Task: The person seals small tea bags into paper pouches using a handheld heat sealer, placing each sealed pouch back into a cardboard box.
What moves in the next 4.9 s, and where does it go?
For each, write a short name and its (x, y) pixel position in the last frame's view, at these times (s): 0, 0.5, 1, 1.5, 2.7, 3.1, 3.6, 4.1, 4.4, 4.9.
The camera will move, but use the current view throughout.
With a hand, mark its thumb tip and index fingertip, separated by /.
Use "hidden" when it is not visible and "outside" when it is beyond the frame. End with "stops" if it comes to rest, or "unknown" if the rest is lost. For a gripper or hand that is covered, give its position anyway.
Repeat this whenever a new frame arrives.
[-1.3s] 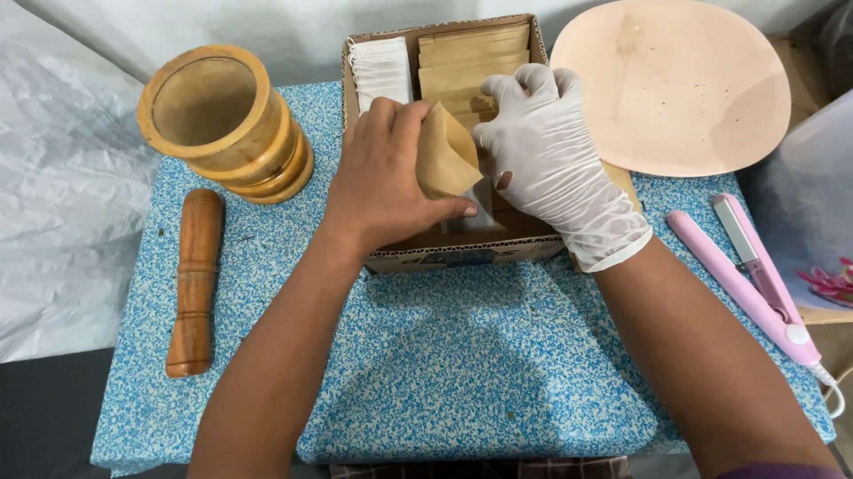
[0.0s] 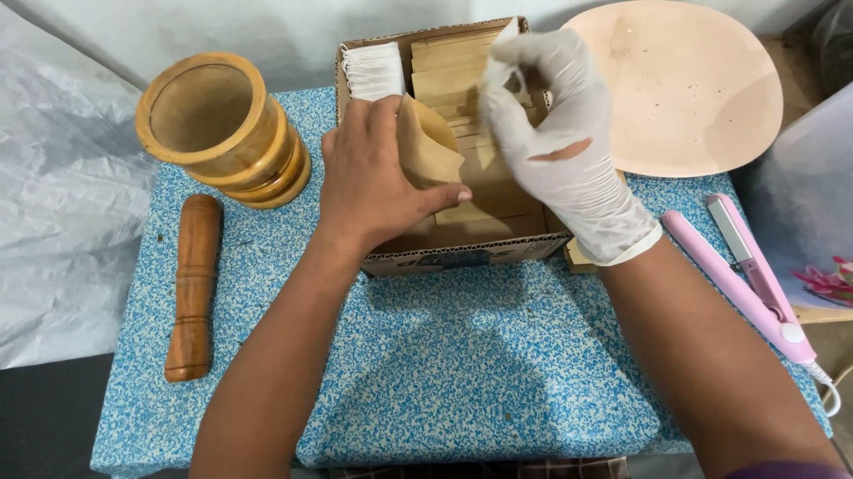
brown paper pouch: (426, 146) (432, 150) (433, 155) (432, 156) (436, 154) (437, 154) (438, 138) (438, 128) (441, 129) (437, 135)
white tea bag: (496, 93) (475, 70) (466, 87) (454, 96) (454, 116) (460, 121) hidden hidden hidden hidden
left hand: (472, 198)/(406, 114) (469, 199)/(408, 104) (473, 209)/(416, 106) (476, 204)/(411, 107) (467, 209)/(422, 101) (473, 212)/(429, 99) (446, 191)/(414, 105) (450, 195)/(407, 91) (447, 198)/(409, 98) (459, 197)/(402, 87)
right hand: (483, 83)/(482, 72) (507, 81)/(525, 42) (489, 92)/(507, 50) (462, 116)/(483, 72) (453, 140)/(462, 56) (445, 151)/(466, 47) (455, 137)/(463, 37) (456, 126)/(479, 28) stops

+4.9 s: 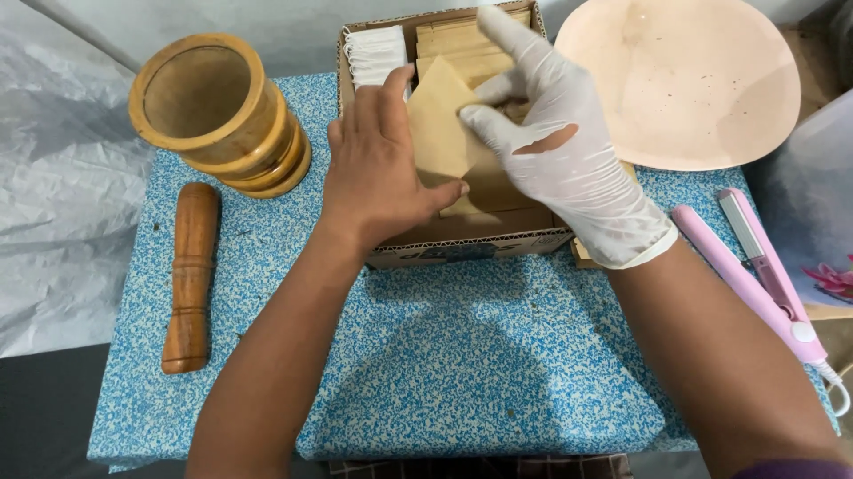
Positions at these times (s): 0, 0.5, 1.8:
left hand: (465, 188)/(408, 72) (468, 178)/(404, 55) (464, 181)/(409, 75)
right hand: (469, 110)/(486, 9) (447, 137)/(458, 39) (501, 110)/(492, 38)

